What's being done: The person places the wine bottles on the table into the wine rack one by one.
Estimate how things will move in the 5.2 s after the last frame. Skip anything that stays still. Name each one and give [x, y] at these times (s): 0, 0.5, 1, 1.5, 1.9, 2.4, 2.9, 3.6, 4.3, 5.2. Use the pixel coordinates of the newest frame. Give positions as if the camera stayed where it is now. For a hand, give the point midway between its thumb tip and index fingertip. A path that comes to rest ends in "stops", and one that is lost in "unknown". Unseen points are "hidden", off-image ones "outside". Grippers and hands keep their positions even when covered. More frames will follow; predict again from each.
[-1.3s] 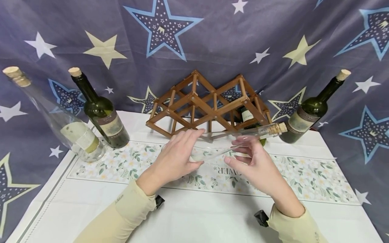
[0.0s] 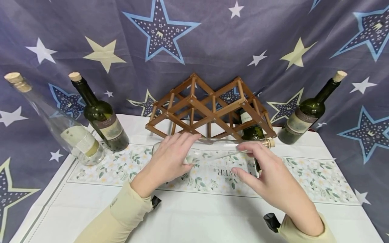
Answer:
clear glass wine bottle with cork: [204, 151] [205, 156] [205, 159] [205, 160] [207, 160] [211, 159] [218, 159] [230, 157] [239, 155] [256, 149]
left hand: [192, 149] [193, 154] [194, 158] [194, 159] [195, 159] [195, 158] [194, 154] [192, 152] [185, 152] [172, 159]
right hand: [230, 158] [226, 154] [222, 157] [222, 160] [223, 160] [228, 160] [235, 160] [248, 162] [260, 163] [274, 164]

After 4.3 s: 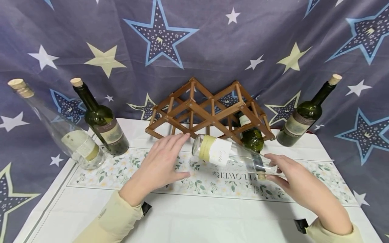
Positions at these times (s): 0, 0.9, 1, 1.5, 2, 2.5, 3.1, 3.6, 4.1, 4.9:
clear glass wine bottle with cork: [238, 157] [254, 151] [255, 150] [259, 148] [262, 147] [259, 147] [253, 147] [245, 144] [243, 141] [239, 134]
left hand: [185, 154] [171, 162] [169, 163] [165, 166] [164, 167] stops
right hand: [259, 165] [273, 166] [274, 166] [277, 168] [278, 168] [275, 170] [266, 169] [251, 167] [247, 164] [241, 159]

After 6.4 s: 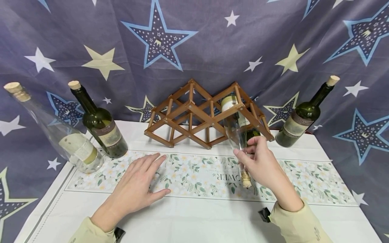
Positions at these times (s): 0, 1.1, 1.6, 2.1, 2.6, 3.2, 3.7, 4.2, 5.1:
right hand: [236, 147] [234, 143] [233, 141] [232, 140] [232, 139] [233, 138] [236, 141] [244, 141] [260, 138]

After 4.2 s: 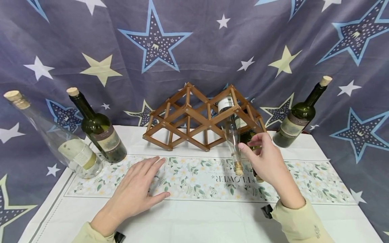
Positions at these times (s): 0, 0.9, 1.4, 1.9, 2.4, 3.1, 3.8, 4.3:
left hand: [163, 174] [163, 173] [165, 171] [168, 169] stops
right hand: [241, 142] [257, 138] [271, 133] [287, 124] [297, 115] [298, 109] stops

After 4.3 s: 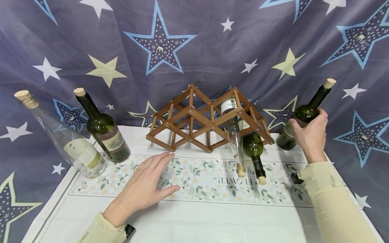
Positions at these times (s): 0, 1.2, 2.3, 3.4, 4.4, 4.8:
dark green wine bottle with cork: [303, 117] [311, 116] [320, 113] [318, 116] [300, 121] [293, 123]
left hand: [172, 169] [171, 169] [171, 167] [171, 164] [173, 162] [174, 161]
right hand: [300, 113] [307, 111] [316, 107] [314, 112] [295, 120] [287, 124]

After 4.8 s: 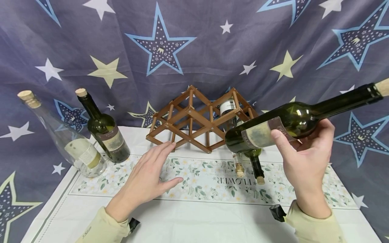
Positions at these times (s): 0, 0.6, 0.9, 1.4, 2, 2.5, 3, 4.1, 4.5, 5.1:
dark green wine bottle with cork: [290, 123] [272, 128] [261, 132] [247, 137] [235, 143] [226, 147] [219, 151] [214, 154] [213, 153] [207, 153]
left hand: [174, 160] [177, 158] [180, 157] [185, 157] [192, 158] [198, 159] [200, 159] [197, 159] [195, 159] [189, 158]
right hand: [284, 124] [267, 129] [257, 132] [244, 137] [232, 143] [224, 147] [217, 150] [213, 151] [212, 153] [221, 153]

